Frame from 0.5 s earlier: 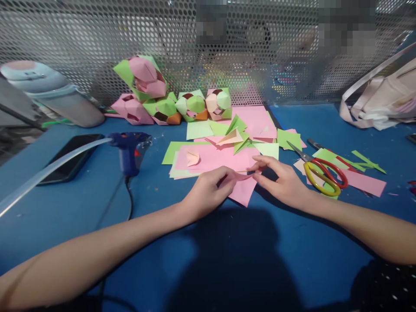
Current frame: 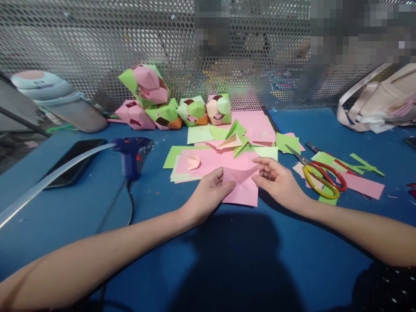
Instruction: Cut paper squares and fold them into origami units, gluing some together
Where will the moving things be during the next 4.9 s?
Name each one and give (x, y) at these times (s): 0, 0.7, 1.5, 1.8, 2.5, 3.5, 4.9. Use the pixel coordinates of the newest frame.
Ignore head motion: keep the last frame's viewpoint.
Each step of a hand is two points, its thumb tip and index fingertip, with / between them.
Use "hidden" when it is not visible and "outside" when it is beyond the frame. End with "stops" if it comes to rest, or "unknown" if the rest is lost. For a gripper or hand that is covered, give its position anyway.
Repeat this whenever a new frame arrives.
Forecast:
pink origami paper square: (241, 185) (245, 191) (240, 186) (240, 192) (241, 195) (242, 196) (244, 193)
left hand: (240, 182)/(237, 179) (244, 185)/(247, 188) (240, 180)/(240, 185) (244, 182)/(243, 185) (245, 187)/(242, 192) (244, 188)/(244, 186) (240, 188)/(248, 186)
right hand: (254, 177)/(252, 162) (253, 179)/(252, 164) (249, 182)/(248, 176) (248, 184)/(249, 189) (247, 188)/(247, 189) (254, 191)/(240, 192) (251, 187)/(247, 192)

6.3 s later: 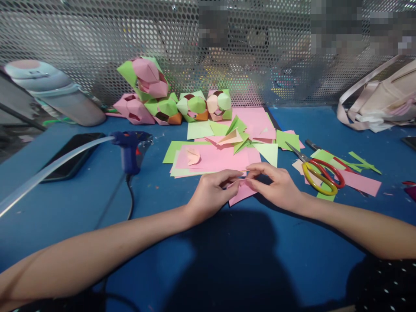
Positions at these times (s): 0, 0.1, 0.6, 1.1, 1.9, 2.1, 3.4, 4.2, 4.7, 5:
left hand: (241, 184)/(243, 177) (241, 186)/(244, 181) (238, 184)/(233, 181) (239, 185)/(230, 184) (243, 181)/(234, 184) (243, 182)/(235, 185) (243, 183)/(237, 186) (243, 185)/(239, 185) (244, 184)/(245, 188) (246, 186)/(249, 183)
right hand: (251, 181)/(246, 169) (250, 182)/(245, 171) (250, 181)/(246, 170) (250, 181)/(248, 172) (252, 183)/(243, 181) (252, 185)/(243, 186) (246, 181)/(244, 188) (245, 184)/(245, 190) (249, 183)/(248, 187) (248, 183)/(249, 188)

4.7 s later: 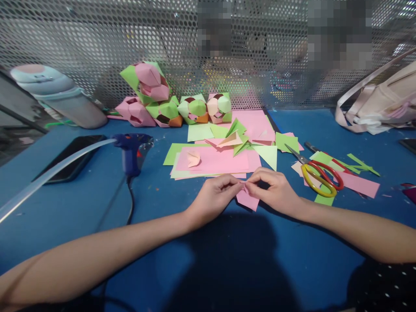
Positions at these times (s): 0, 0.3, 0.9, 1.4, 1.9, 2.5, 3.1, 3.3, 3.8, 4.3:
pink origami paper square: (247, 197) (248, 197) (247, 191) (248, 192) (245, 188) (239, 183) (243, 190) stops
left hand: (244, 186)/(245, 190) (246, 187)/(249, 185) (243, 182)/(244, 183) (243, 183)/(242, 189) (241, 182)/(236, 185) (240, 181)/(232, 180) (245, 185)/(239, 188) (246, 184)/(241, 188) (241, 180)/(247, 180) (244, 186)/(246, 182)

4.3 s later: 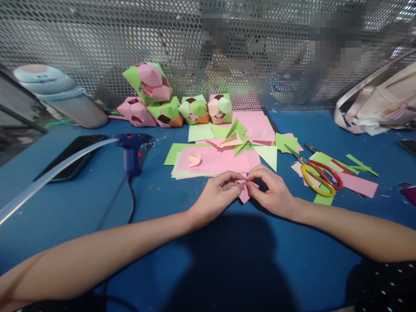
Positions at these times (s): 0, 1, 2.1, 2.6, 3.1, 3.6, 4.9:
pink origami paper square: (244, 190) (245, 190) (242, 186) (245, 191) (241, 188) (241, 193) (242, 209)
left hand: (245, 185)/(246, 182) (245, 182)/(247, 184) (244, 179)/(248, 181) (247, 184)/(247, 189) (243, 183)/(239, 184) (242, 190)/(238, 189) (249, 202)/(244, 189)
right hand: (250, 184)/(248, 184) (249, 182)/(250, 188) (248, 181)/(250, 187) (249, 182)/(248, 186) (247, 182)/(253, 189) (248, 186)/(253, 193) (245, 200)/(242, 200)

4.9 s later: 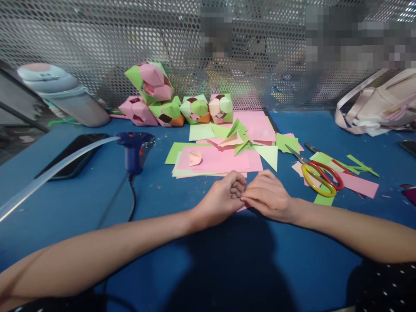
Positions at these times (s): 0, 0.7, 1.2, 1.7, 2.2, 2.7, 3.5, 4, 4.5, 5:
pink origami paper square: (242, 207) (241, 196) (243, 195) (243, 192) (243, 192) (240, 192) (227, 175) (223, 171) (215, 163) (215, 163)
left hand: (250, 201)/(245, 188) (246, 191)/(242, 180) (244, 192)/(244, 183) (243, 189)/(242, 182) (242, 188)/(244, 184) (240, 188)/(240, 186) (228, 171)/(229, 165) (222, 171)/(223, 158) (205, 157)/(212, 150) (232, 206)/(240, 203)
right hand: (246, 199)/(242, 199) (245, 190)/(247, 189) (246, 189)/(247, 193) (245, 184)/(249, 190) (246, 183)/(249, 191) (244, 185)/(250, 192) (280, 142)/(276, 144) (275, 151)/(271, 146) (273, 143)/(270, 141) (237, 150)/(231, 149)

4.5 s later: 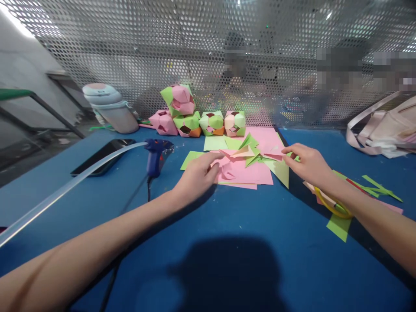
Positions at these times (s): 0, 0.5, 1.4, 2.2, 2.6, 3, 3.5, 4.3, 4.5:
green origami paper square: (254, 159) hidden hidden (255, 137) (261, 153) (250, 186) (253, 193) (252, 207) (251, 207)
peach folded paper triangle: (243, 153) (241, 153) (253, 157) stops
left hand: (219, 165)/(226, 159) (243, 216)/(250, 214) (241, 201)/(247, 199) (240, 201)/(248, 200) (241, 179)/(243, 170) (245, 195)/(249, 175) (242, 198)/(248, 191) (235, 199)/(239, 201) (234, 200)/(239, 201)
right hand: (284, 156)/(281, 155) (248, 162)/(243, 160) (268, 159)/(262, 159) (266, 125)/(263, 130) (275, 149)/(276, 147) (262, 182)/(261, 174) (259, 192)/(257, 190) (264, 198)/(252, 198) (260, 199)/(252, 200)

